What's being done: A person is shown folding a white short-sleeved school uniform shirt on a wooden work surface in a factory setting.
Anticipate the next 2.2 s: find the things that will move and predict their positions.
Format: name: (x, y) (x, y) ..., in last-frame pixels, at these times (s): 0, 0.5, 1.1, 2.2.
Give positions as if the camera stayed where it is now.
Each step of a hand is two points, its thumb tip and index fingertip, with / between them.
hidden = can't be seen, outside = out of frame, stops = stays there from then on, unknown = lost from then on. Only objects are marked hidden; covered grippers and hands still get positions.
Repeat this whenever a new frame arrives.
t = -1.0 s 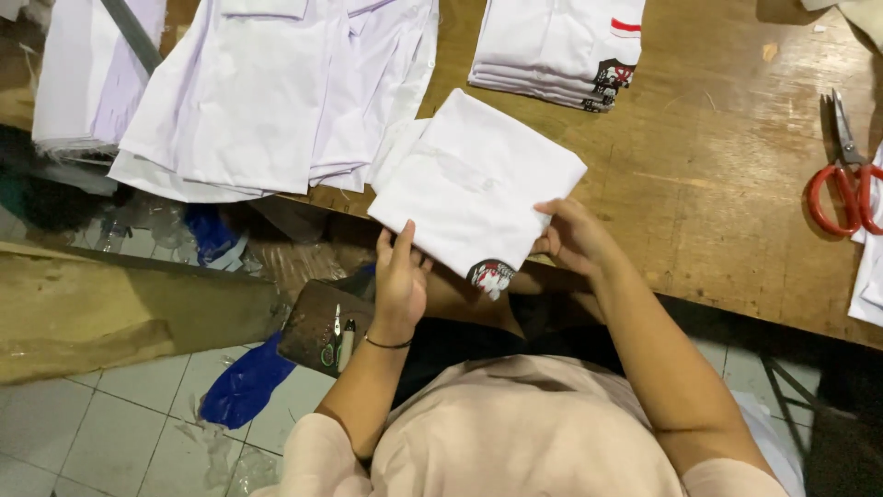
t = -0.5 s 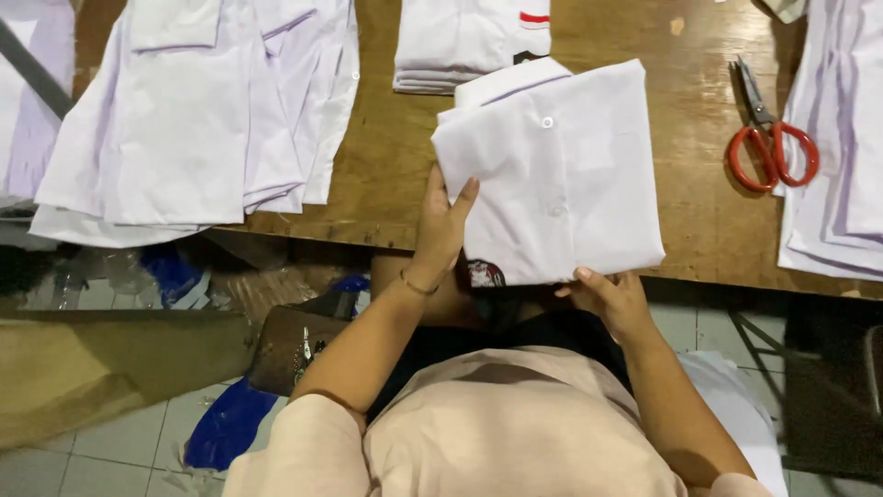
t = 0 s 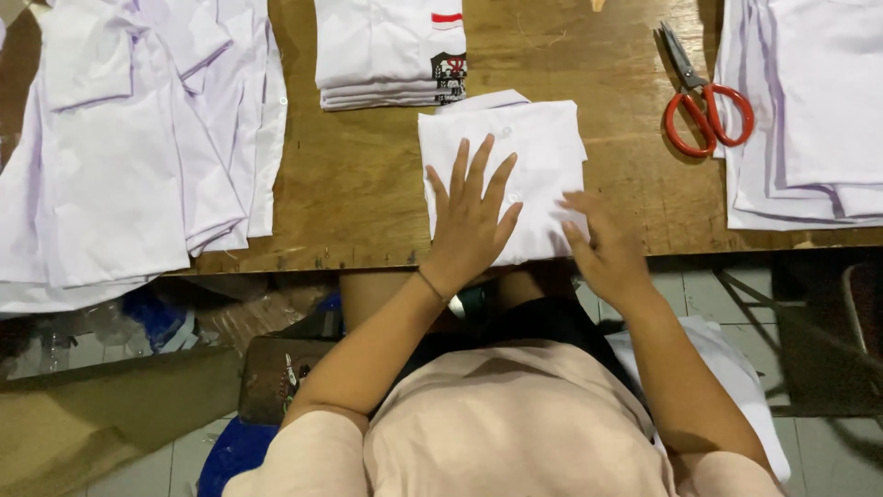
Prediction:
folded white uniform shirt: (504, 179) (503, 182) (500, 185) (539, 135)
left hand: (517, 205)/(516, 157) (511, 187)/(493, 142) (483, 195)/(473, 156) (446, 171)/(441, 141)
right hand: (565, 223)/(561, 200) (563, 132)/(591, 101) (543, 168)/(556, 128) (599, 143)/(606, 86)

